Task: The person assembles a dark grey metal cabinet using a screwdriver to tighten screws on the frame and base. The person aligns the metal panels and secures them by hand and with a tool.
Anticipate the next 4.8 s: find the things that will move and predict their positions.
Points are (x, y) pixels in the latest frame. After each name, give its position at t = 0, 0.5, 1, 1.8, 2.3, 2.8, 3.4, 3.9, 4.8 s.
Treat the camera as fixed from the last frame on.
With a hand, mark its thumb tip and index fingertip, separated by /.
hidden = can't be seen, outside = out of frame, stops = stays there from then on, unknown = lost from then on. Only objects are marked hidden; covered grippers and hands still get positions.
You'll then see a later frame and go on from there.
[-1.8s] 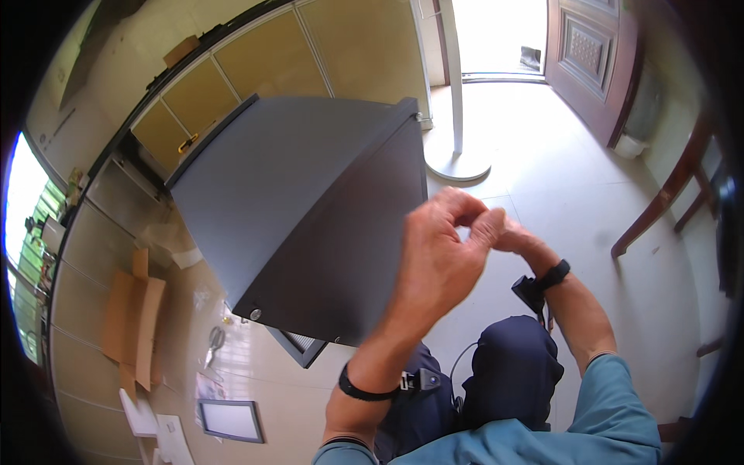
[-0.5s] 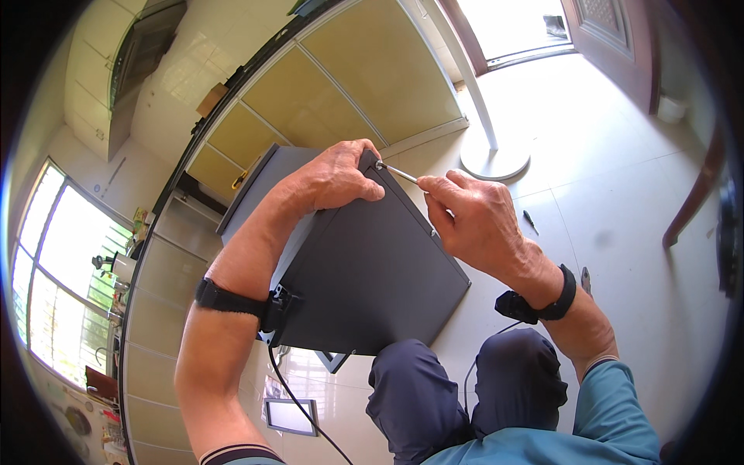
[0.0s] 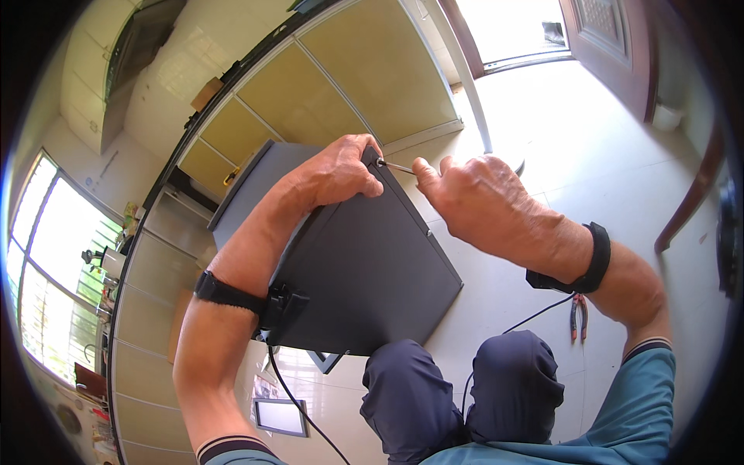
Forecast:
red-handled screwdriver: (409, 171) (429, 185) (411, 164) (426, 165) (434, 173) (424, 168) (413, 164) (395, 162) (407, 172)
left hand: (378, 189)/(376, 165) (375, 186)/(375, 164) (380, 185)/(381, 159) (393, 167)/(390, 165) (394, 169)/(392, 163) (393, 167)/(392, 162) (395, 166)/(392, 161) (372, 182)/(375, 151) (387, 173)/(382, 168)
right hand: (449, 192)/(443, 172) (428, 169)/(414, 188) (424, 175)/(423, 170) (440, 177)/(444, 165) (436, 166)/(433, 175) (423, 176)/(420, 184) (422, 161)/(423, 176) (440, 175)/(415, 154) (415, 161)/(428, 173)

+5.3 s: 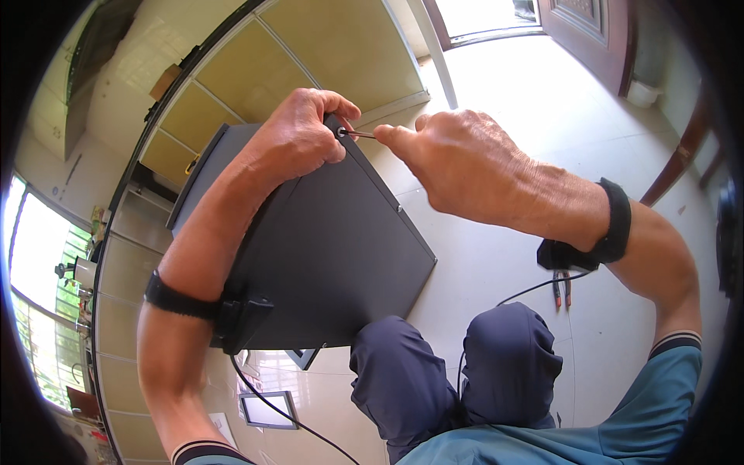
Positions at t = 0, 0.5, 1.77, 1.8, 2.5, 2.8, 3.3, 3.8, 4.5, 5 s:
red-handled screwdriver: (371, 136) (364, 143) (361, 138) (361, 138) (363, 139) (351, 136) (348, 138) (356, 140) (337, 135) (398, 148)
left hand: (340, 148)/(350, 122) (325, 151)/(342, 123) (348, 147)/(340, 143) (346, 148)/(340, 143) (319, 146)/(341, 123) (318, 143)/(344, 122) (318, 145)/(344, 121) (330, 103)/(328, 111) (326, 112)/(325, 112) (341, 124)/(329, 123)
right hand: (414, 152)/(386, 128) (390, 155)/(371, 140) (392, 161)/(378, 131) (400, 157)/(377, 133) (379, 151)/(376, 151) (388, 159)/(381, 149) (371, 154)/(363, 137) (369, 154)/(372, 166) (379, 149)/(373, 145) (374, 135)/(377, 150)

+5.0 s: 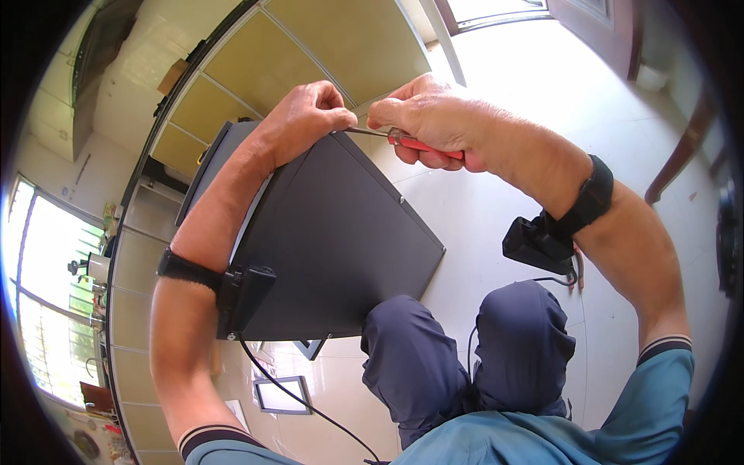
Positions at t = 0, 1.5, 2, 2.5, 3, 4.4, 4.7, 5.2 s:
dark grey metal cabinet: (314, 232) (312, 240) (275, 261) (261, 255) (302, 177) (341, 164) stops
red-handled screwdriver: (405, 139) (363, 137) (391, 130) (406, 205) (406, 127) (423, 144) (407, 128) (444, 138)
left hand: (347, 114)/(335, 114) (333, 109)/(332, 114) (199, 241)/(209, 191) (278, 363)/(230, 266) (352, 234)/(283, 152) (328, 137)/(358, 86) (329, 138)/(356, 85) (326, 143)/(355, 91)
right hand: (379, 127)/(383, 142) (386, 139)/(366, 141) (408, 139)/(403, 137) (408, 207)/(419, 210) (411, 128)/(420, 140) (451, 161)/(437, 142) (457, 126)/(430, 111) (433, 138)/(427, 150)

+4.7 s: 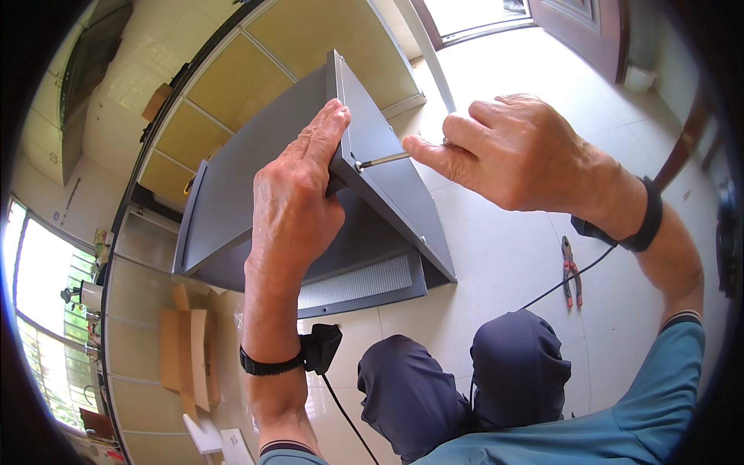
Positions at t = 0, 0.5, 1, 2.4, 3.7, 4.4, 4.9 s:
dark grey metal cabinet: (331, 195) (329, 197) (327, 199) (332, 219) (332, 219) (351, 198) (350, 202)
red-handled screwdriver: (401, 156) (439, 165) (412, 164) (491, 187) (473, 257) (450, 248) (451, 245)
left hand: (320, 168)/(346, 112) (317, 174)/(345, 118) (319, 173)/(343, 118) (304, 212)/(312, 154) (397, 269)/(367, 220) (407, 227)/(400, 226) (382, 256)/(380, 255)
right hand: (452, 150)/(424, 137) (428, 166)/(421, 177) (426, 175)/(419, 169) (496, 200)/(495, 191) (484, 265)/(479, 260) (468, 255)/(458, 245) (465, 248)/(460, 240)

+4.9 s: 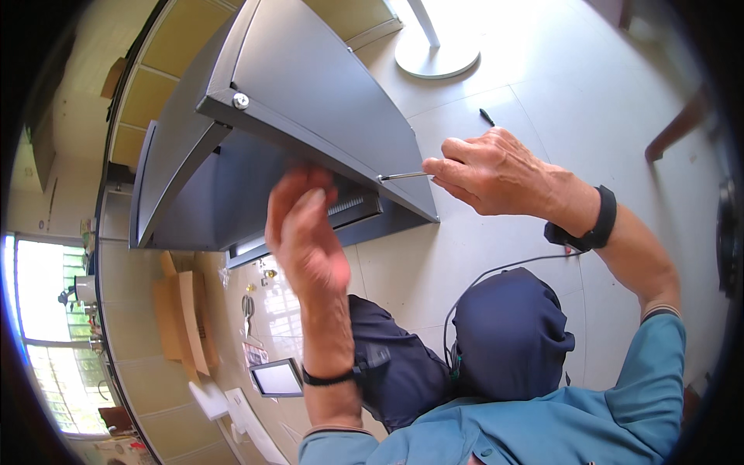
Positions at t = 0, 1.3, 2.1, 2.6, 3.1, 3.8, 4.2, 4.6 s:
dark grey metal cabinet: (277, 130) (271, 143) (274, 145) (273, 144) (286, 155) (286, 157) (294, 164) (297, 173)
red-handled screwdriver: (421, 174) (398, 177) (471, 223) (460, 225) (454, 225) stops
left hand: (323, 194)/(323, 192) (343, 177)/(348, 177) (399, 247)/(408, 248) (411, 223)/(413, 224) (416, 225)/(418, 224) stops
right hand: (439, 177)/(431, 167) (441, 180)/(411, 166) (479, 228)/(477, 224) (468, 229)/(466, 227) (461, 230)/(458, 224) (466, 228)/(460, 222) (468, 222)/(469, 220) (458, 226)/(466, 225)

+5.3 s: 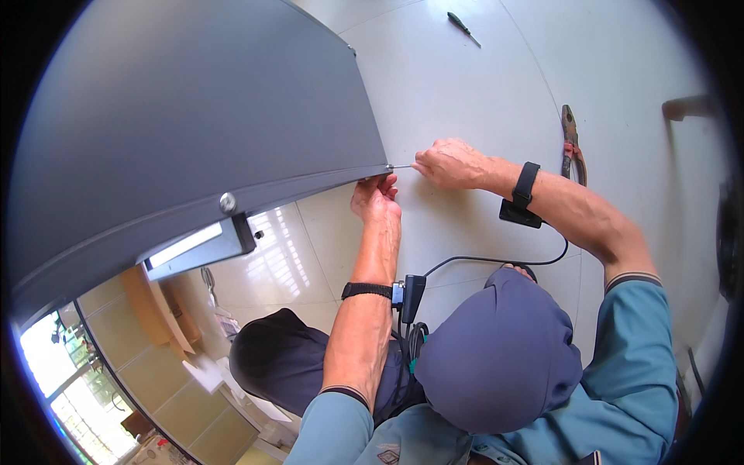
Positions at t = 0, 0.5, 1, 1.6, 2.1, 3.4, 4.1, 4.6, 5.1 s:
dark grey metal cabinet: (195, 134) (198, 137) (196, 144) (175, 141) (187, 132) (173, 164) (161, 249) (166, 245) (166, 244)
red-handled screwdriver: (410, 166) (406, 159) (403, 163) (396, 164) (407, 165) (439, 149) (393, 135) stops
left hand: (373, 171)/(370, 172) (346, 165)/(351, 155) (342, 158)/(352, 152) (348, 150)/(355, 153) (356, 146)/(363, 156) (341, 187)/(351, 192) (327, 232)/(336, 236) stops
right hand: (416, 168)/(427, 168) (414, 162)/(432, 157) (410, 165)/(434, 165) (407, 164)/(430, 165) (409, 167)/(434, 168) (439, 159)/(455, 167) (405, 139)/(412, 142) (405, 140)/(413, 142) (396, 135)/(405, 141)

